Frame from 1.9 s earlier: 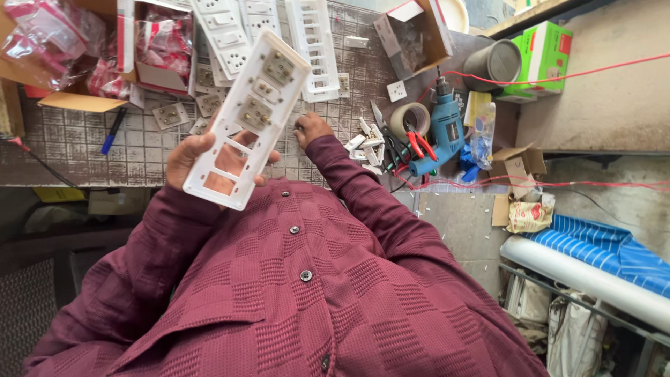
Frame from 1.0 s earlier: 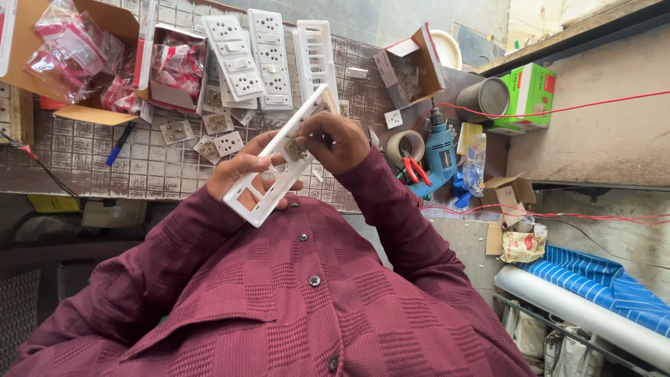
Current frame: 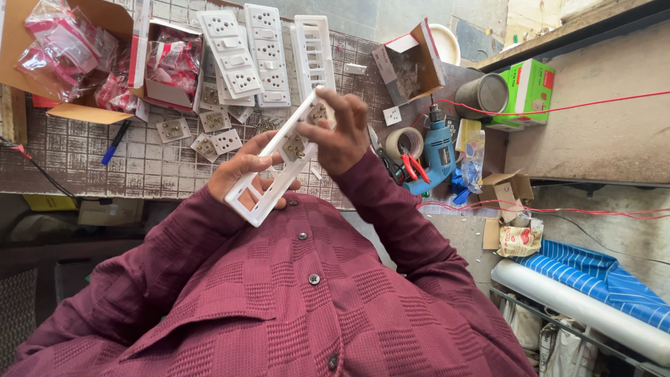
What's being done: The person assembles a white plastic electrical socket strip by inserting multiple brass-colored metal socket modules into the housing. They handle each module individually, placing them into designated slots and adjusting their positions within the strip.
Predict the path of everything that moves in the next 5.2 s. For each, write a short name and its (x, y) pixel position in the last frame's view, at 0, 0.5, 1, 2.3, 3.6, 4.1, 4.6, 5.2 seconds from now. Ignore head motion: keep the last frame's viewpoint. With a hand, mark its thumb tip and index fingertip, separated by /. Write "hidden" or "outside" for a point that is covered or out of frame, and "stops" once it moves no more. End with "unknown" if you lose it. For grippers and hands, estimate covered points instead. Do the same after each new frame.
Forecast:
white plastic socket strip housing: (280, 157) (281, 158) (280, 159) (275, 158) (259, 140) (281, 144) (287, 147) (225, 130)
small white switch module: (356, 69) (356, 69) (356, 69) (356, 69) (354, 95) (332, 138) (284, 161) (218, 149)
left hand: (263, 163)/(281, 134) (263, 161)/(283, 134) (264, 163)/(282, 137) (258, 163)/(277, 137) (227, 143)/(242, 128) (255, 142)/(270, 127) (261, 127)/(282, 132) (203, 141)/(211, 122)
right hand: (317, 122)/(295, 129) (316, 136)/(289, 146) (312, 128)/(300, 134) (301, 133)/(290, 132) (352, 88)/(357, 75) (346, 135)/(340, 120) (291, 130)/(273, 118) (291, 132)/(288, 126)

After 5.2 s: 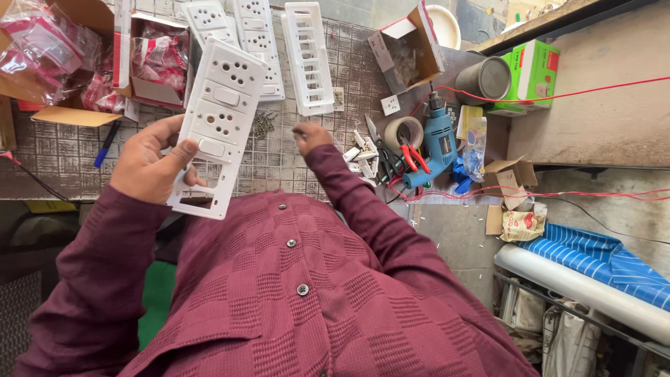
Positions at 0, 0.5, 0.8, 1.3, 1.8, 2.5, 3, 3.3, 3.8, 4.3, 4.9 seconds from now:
white plastic socket strip housing: (218, 128) (237, 139) (249, 138) (257, 140) (249, 140) (244, 141) (258, 141) (260, 142) (261, 142) (265, 146) (277, 141)
small white switch module: (211, 148) (232, 157) (243, 156) (251, 159) (244, 160) (242, 158) (255, 157) (254, 160) hidden hidden (265, 153)
left hand: (196, 140)/(203, 121) (218, 151)/(221, 131) (230, 148)/(231, 126) (237, 154)/(236, 131) (227, 154)/(230, 130) (218, 152)/(230, 133) (243, 162)/(246, 127) (245, 162)/(250, 124) (247, 160)/(250, 125) (246, 163)/(245, 127) (261, 155)/(248, 117)
right hand: (287, 126)/(284, 119) (277, 121)/(281, 117) (295, 152)/(294, 152) (269, 168)/(276, 164) (267, 155)/(278, 155) (274, 118)/(274, 106) (298, 130)/(298, 124) (253, 146)/(253, 139) (258, 156)/(251, 146) (254, 154)/(259, 144) (333, 98)/(331, 85)

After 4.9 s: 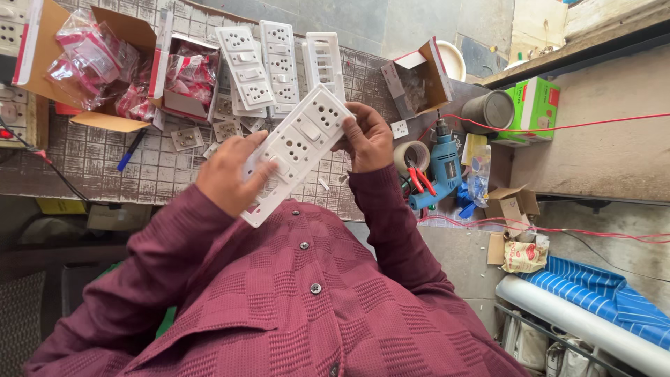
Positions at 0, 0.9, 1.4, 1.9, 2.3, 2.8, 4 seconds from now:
white plastic socket strip housing: (292, 155) (247, 125) (235, 131) (259, 127) (278, 127) stops
small white switch module: (280, 165) (241, 142) (230, 149) (253, 145) (271, 143) stops
left hand: (276, 167)/(267, 130) (203, 163)/(227, 126) (186, 171)/(227, 140) (208, 165)/(243, 134) (231, 161)/(260, 128) (233, 158)/(261, 129) (229, 150)/(268, 131)
right hand: (347, 118)/(345, 106) (285, 141)/(282, 135) (284, 148)/(288, 148) (306, 133)/(310, 133) (293, 152)/(296, 140) (292, 154)/(291, 146) (290, 165)/(298, 153)

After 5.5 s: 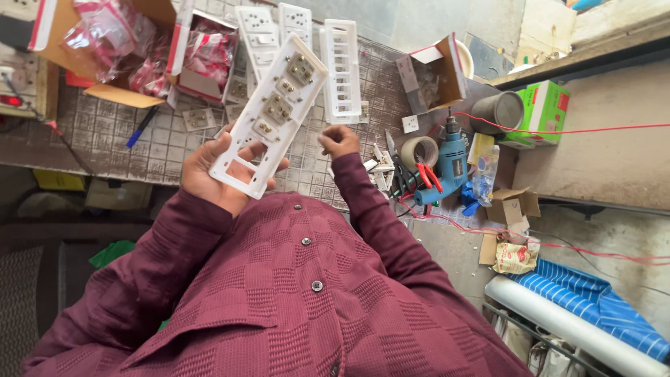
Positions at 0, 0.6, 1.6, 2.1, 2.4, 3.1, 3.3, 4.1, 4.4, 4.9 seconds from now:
white plastic socket strip housing: (269, 116) (317, 129) (317, 143) (317, 145) (318, 145) (317, 145) (311, 131) (299, 155) (314, 116) (317, 105)
small white switch module: (265, 129) (308, 141) (311, 148) (309, 149) (311, 149) (309, 148) (303, 141) (290, 162) (306, 129) (313, 124)
square white socket module: (410, 124) (410, 124) (410, 124) (410, 124) (410, 124) (410, 124) (410, 124) (407, 120) (316, 153) (303, 146)
left hand: (220, 135)/(256, 117) (283, 145)/(299, 127) (277, 146)/(306, 135) (277, 148)/(306, 137) (280, 148)/(306, 137) (278, 147)/(305, 136) (271, 151)/(289, 125) (272, 162)/(275, 148) (276, 131)/(283, 122) (293, 134)/(288, 113)
right hand: (315, 128)/(317, 125) (314, 131)/(321, 123) (316, 153)/(320, 144) (313, 154)/(317, 142) (314, 153)/(320, 145) (313, 153)/(319, 143) (344, 134)/(350, 126) (405, 116)/(408, 105) (324, 162)/(326, 148) (319, 140)/(325, 124)

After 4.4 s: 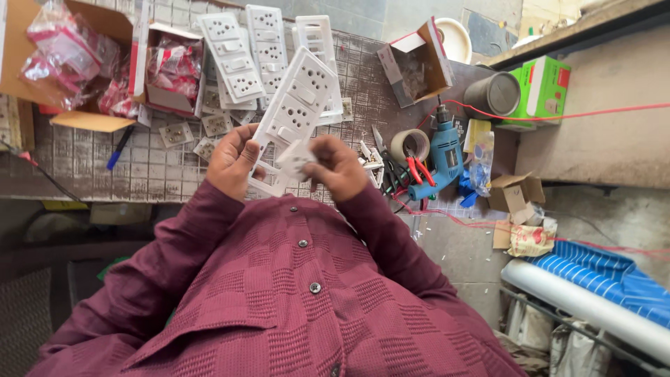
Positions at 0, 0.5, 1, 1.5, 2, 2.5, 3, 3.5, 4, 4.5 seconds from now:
white plastic socket strip housing: (293, 121) (294, 110) (296, 106) (248, 92) (265, 106) (280, 98) (285, 104) (262, 95) (269, 110) (289, 114)
small white switch module: (287, 135) (292, 129) (288, 131) (243, 111) (262, 124) (275, 121) (282, 122) (259, 110) (269, 129) (282, 127)
square white socket module: (296, 160) (281, 154) (277, 155) (235, 141) (254, 151) (266, 150) (273, 151) (253, 140) (262, 156) (275, 158)
left hand: (254, 141)/(263, 130) (271, 143)/(265, 121) (265, 149)/(258, 121) (229, 137)/(220, 106) (242, 149)/(238, 119) (255, 150)/(251, 116) (264, 149)/(257, 117) (241, 142)/(235, 110) (251, 157)/(242, 123) (274, 160)/(264, 123)
right hand: (308, 168)/(309, 153) (298, 146)/(306, 128) (287, 151)/(288, 134) (300, 124)/(299, 121) (273, 120)/(266, 112) (282, 125)/(280, 117) (293, 154)/(291, 149) (299, 133)/(297, 129) (285, 139)/(288, 138) (284, 154)/(280, 148)

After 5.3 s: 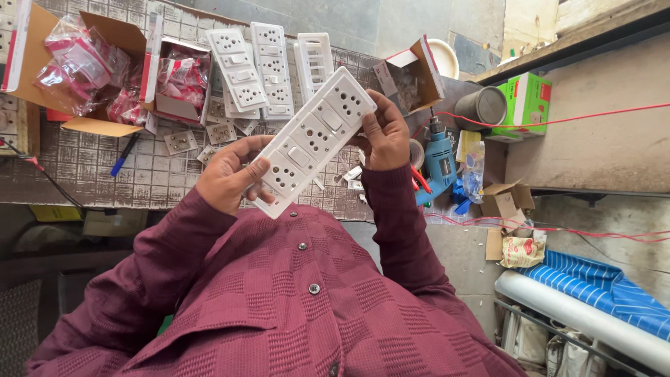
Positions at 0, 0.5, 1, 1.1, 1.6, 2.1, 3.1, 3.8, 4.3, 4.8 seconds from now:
white plastic socket strip housing: (309, 142) (312, 123) (307, 117) (297, 113) (250, 108) (251, 107) (280, 102) (289, 105) (292, 110) (290, 110)
small white switch module: (298, 156) (297, 135) (287, 129) (279, 129) (242, 127) (244, 125) (271, 123) (280, 125) stops
square white socket module: (282, 176) (276, 150) (269, 144) (263, 145) (236, 149) (237, 147) (263, 145) (271, 147) stops
left hand: (267, 161)/(276, 145) (290, 185)/(259, 126) (280, 178)/(269, 151) (261, 160)/(249, 138) (200, 144)/(234, 139) (199, 141)/(236, 138) (223, 140)/(263, 137) (231, 138)/(270, 138) stops
right hand: (367, 112)/(366, 95) (377, 107)/(377, 93) (376, 91)/(374, 75) (373, 87)/(372, 72) (277, 137)/(272, 132) (283, 139)/(271, 134) (309, 149)/(313, 142) (295, 150)/(295, 145) (290, 171)/(294, 159) (289, 168)/(295, 163)

